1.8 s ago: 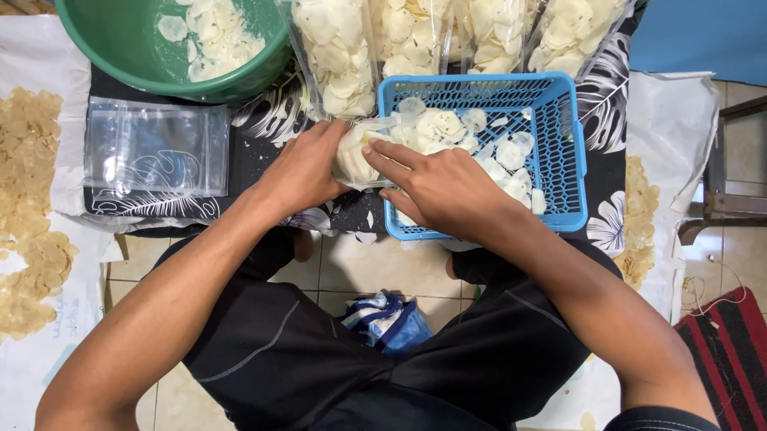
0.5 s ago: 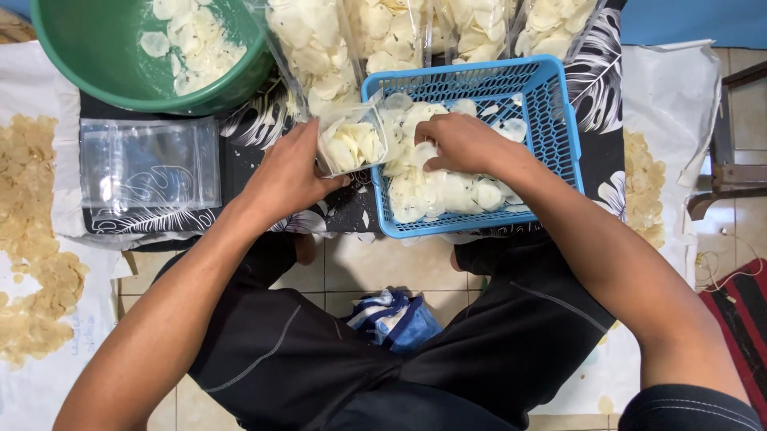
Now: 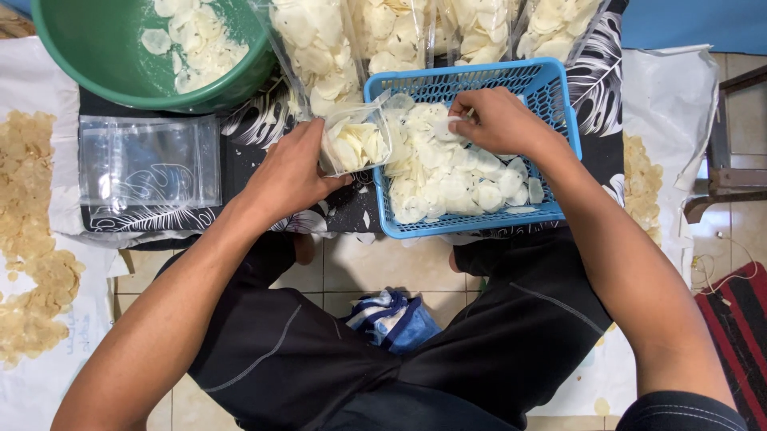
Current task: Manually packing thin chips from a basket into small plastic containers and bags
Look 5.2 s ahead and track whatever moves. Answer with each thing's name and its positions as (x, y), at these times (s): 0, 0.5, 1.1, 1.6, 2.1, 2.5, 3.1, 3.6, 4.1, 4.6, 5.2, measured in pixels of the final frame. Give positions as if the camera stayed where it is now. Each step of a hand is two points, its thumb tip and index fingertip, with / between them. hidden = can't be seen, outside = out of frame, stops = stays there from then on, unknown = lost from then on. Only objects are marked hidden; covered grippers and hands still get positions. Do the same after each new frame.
clear plastic bag of chips: (356, 142) (354, 141) (356, 147) (347, 153) (348, 157) (356, 145) (358, 144) (357, 147) (359, 149) (362, 151) (351, 156)
thin white chip: hidden (433, 151) (382, 146) hidden hidden hidden hidden hidden hidden hidden hidden
thin white chip: hidden hidden hidden hidden hidden hidden hidden (410, 122) (419, 102) (368, 129) hidden
right hand: (458, 125)/(455, 118) (436, 156)/(434, 148) (398, 142)/(396, 136) (362, 167)/(364, 178) (366, 182)/(365, 184) (434, 101)/(424, 91) (462, 139)/(453, 129) (416, 123)/(412, 120) (429, 106)/(427, 96) (388, 135)/(383, 122) (392, 145)/(379, 146)

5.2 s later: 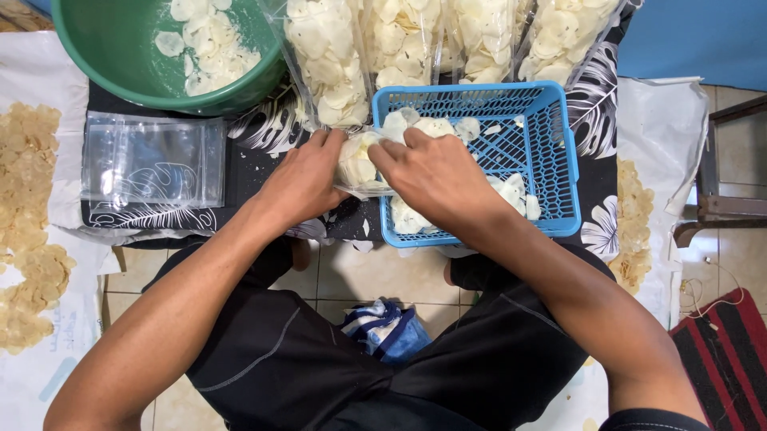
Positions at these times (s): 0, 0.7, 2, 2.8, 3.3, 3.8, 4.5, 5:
right hand: (401, 153)/(388, 154) (460, 114)/(438, 105) (390, 160)/(397, 158) (373, 177)/(373, 178) (367, 183)/(374, 183) (462, 135)/(459, 126) (422, 202)/(424, 182) (431, 158)/(428, 147)

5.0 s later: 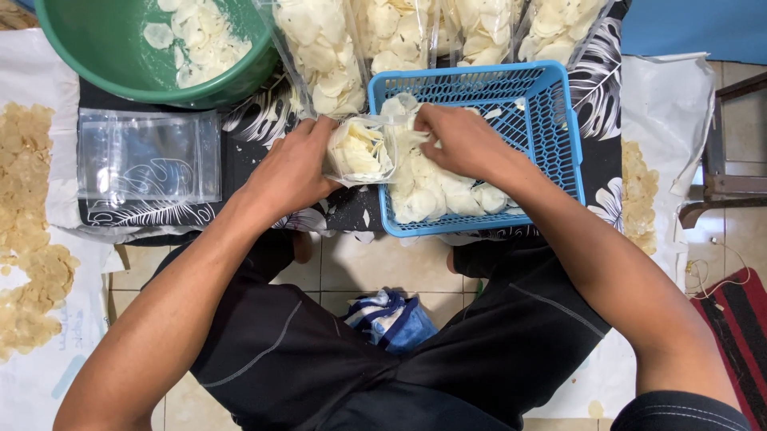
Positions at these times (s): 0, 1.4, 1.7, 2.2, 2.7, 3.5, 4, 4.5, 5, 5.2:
right hand: (429, 144)/(425, 132) (380, 137)/(375, 131) (387, 158)/(384, 142) (372, 156)/(373, 143) (374, 152)/(381, 155) (384, 161)/(348, 163) (464, 130)/(455, 114) (423, 152)/(420, 145) (410, 183)/(418, 174) (404, 187)/(410, 177)

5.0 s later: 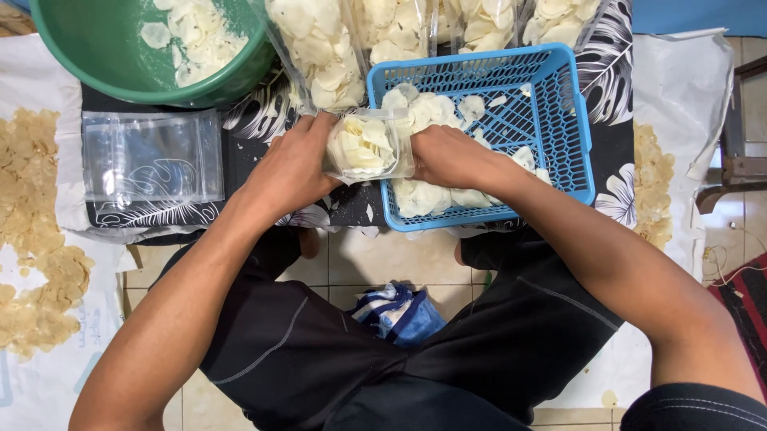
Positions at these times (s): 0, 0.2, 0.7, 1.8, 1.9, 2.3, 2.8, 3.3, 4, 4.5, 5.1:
clear plastic bag of chips: (366, 146) (366, 147) (364, 146) (355, 150) (354, 149) (362, 151) (375, 117) (354, 114) (347, 141) (333, 145) (339, 150)
left hand: (337, 178)/(334, 126) (337, 178)/(336, 125) (338, 178)/(335, 129) (339, 179)/(337, 134) (341, 178)/(336, 133) (345, 176)/(338, 129) (355, 167)/(342, 115) (375, 148)/(307, 101) (378, 169)/(305, 122) (366, 164)/(296, 146) (361, 180)/(296, 123)
right hand: (413, 175)/(421, 166) (407, 180)/(413, 169) (410, 189)/(419, 180) (345, 149)/(350, 144) (354, 159)/(353, 144) (349, 156)/(360, 150) (403, 169)/(411, 97) (373, 155)/(377, 105) (385, 164)/(371, 148) (415, 137)/(407, 116) (457, 152)/(449, 121)

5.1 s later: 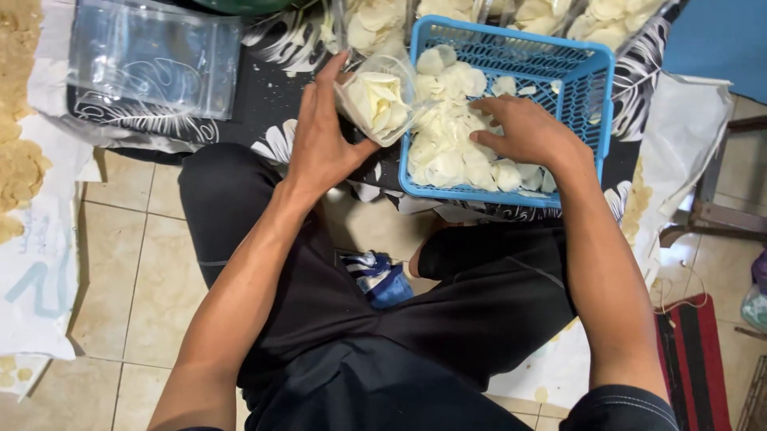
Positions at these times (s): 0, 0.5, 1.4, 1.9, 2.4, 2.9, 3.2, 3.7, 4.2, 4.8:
clear plastic bag of chips: (378, 99) (384, 102) (384, 122) (386, 125) (384, 124) (383, 127) (375, 133) (306, 158) (331, 147) (323, 94)
thin white chip: hidden hidden hidden (450, 122) (478, 64) (403, 134) hidden hidden hidden hidden
left hand: (387, 139)/(344, 54) (396, 145)/(353, 59) (379, 140)/(365, 83) (378, 143)/(365, 87) (370, 144)/(359, 86) (375, 144)/(362, 91) (368, 145)/(361, 104) (328, 152)/(304, 146) (389, 160)/(372, 134) (329, 128)/(298, 68)
right hand: (478, 138)/(477, 106) (456, 158)/(462, 120) (471, 122)/(471, 112) (452, 134)/(452, 113) (492, 64)/(502, 50) (415, 132)/(412, 130) (401, 104)/(402, 109) (329, 134)/(329, 133) (329, 145)/(330, 136) (383, 82)/(387, 81)

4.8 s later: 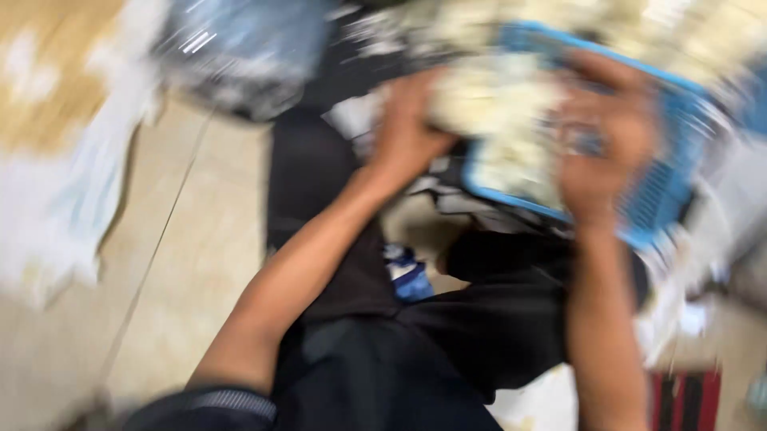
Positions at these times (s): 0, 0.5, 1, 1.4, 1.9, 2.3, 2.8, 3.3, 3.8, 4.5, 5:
clear plastic bag of chips: (467, 96) (517, 49) (546, 64) (522, 28) (509, 43) (506, 46) (522, 44) (514, 24) (519, 12) (498, 22) (511, 31)
left hand: (462, 130)/(451, 67) (490, 71)/(492, 12) (490, 76)/(509, 10) (474, 73)/outside (487, 83)/(496, 11) (487, 86)/(493, 15) (498, 90)/(505, 17) (493, 72)/outside (499, 62)/outside (484, 70)/outside (496, 76)/(496, 5)

